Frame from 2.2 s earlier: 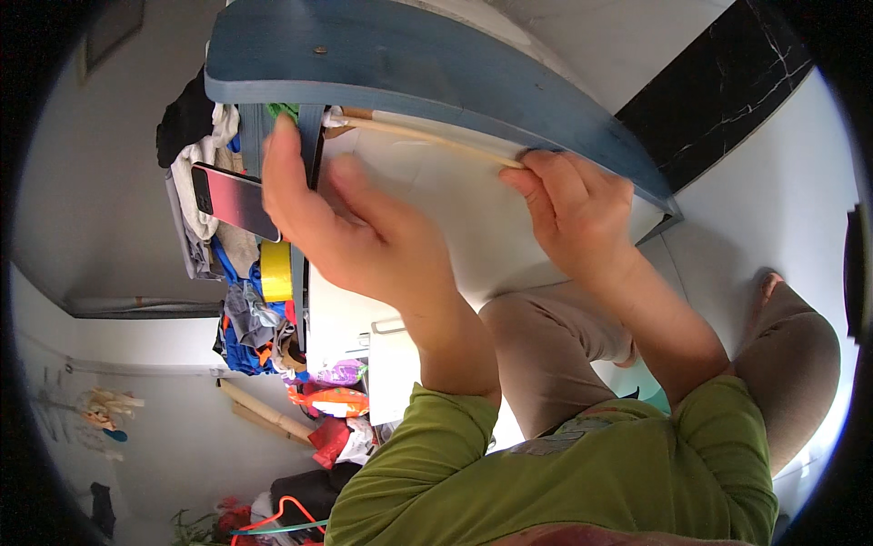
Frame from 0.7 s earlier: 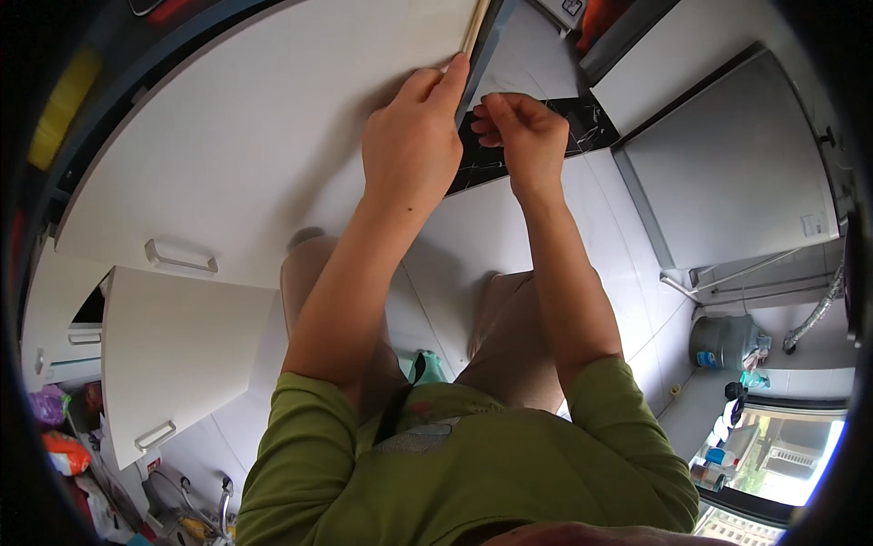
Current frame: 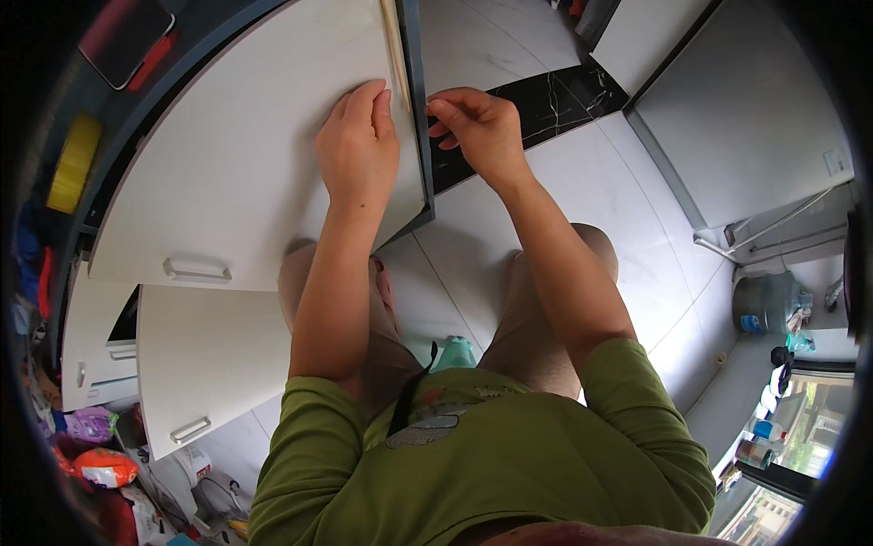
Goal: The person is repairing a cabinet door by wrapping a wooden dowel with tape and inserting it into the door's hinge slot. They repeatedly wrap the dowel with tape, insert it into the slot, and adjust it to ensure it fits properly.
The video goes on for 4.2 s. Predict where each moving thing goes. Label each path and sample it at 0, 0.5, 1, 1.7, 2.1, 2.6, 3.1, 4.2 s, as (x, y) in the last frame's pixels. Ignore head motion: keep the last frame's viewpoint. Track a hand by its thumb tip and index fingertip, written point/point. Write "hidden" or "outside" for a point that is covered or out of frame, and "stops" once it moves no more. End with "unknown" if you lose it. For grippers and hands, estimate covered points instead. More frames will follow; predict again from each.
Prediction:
white cabinet door with metal handle: (259, 164) (259, 164) (285, 181) (338, 219) (344, 243) (357, 263) (336, 251) (365, 236)
left hand: (383, 94)/(381, 88) (229, 236)/(146, 285) (223, 269)/(186, 272) (351, 369)/(304, 352) (392, 370)/(336, 355) (416, 394)/(343, 374) (417, 357)/(390, 336) (437, 375)/(392, 348)
right hand: (437, 103)/(431, 102) (439, 98)/(433, 99) (493, 101)/(485, 103) (475, 110)/(468, 112) (496, 107)/(489, 110) (500, 113)/(493, 120) (507, 114)/(498, 119) (500, 120)/(486, 110)

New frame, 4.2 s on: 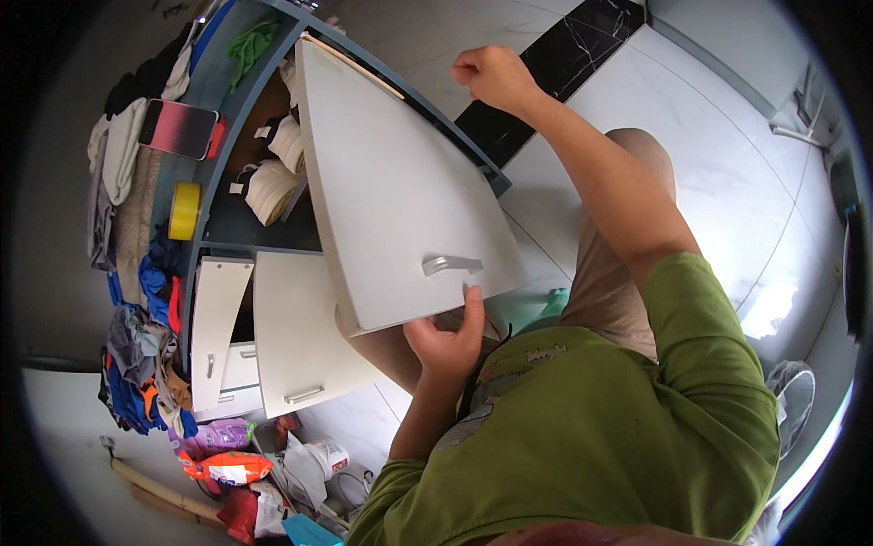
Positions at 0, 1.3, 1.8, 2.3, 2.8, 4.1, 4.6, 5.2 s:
white cabinet door with metal handle: (402, 198) (355, 190) (350, 191) (348, 184) (342, 180) (335, 182) (331, 176) (338, 173)
left hand: (476, 293)/(426, 271) (333, 298)/(315, 291) (326, 299)/(309, 289) (299, 277)/(292, 279) (285, 262)/(283, 264) (274, 267)/(279, 260) (286, 258)/(289, 261) (305, 251)/(310, 254)
right hand: (475, 73)/(463, 71) (458, 83)/(460, 83) (458, 91)/(460, 91) (458, 83)/(462, 84) (459, 85)/(464, 86) (462, 115)/(474, 112) (464, 121)/(476, 117) (478, 122)/(491, 116)

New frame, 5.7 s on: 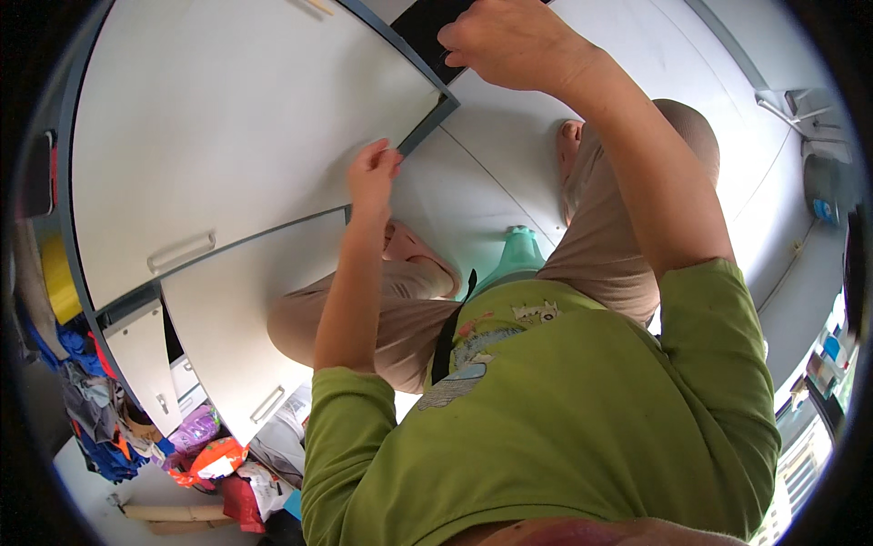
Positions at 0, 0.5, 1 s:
left hand: (391, 150)/(386, 141) (437, 131)/(430, 118) (452, 128)/(446, 111)
right hand: (473, 54)/(482, 50) (467, 109)/(470, 111) (474, 232)/(464, 219)

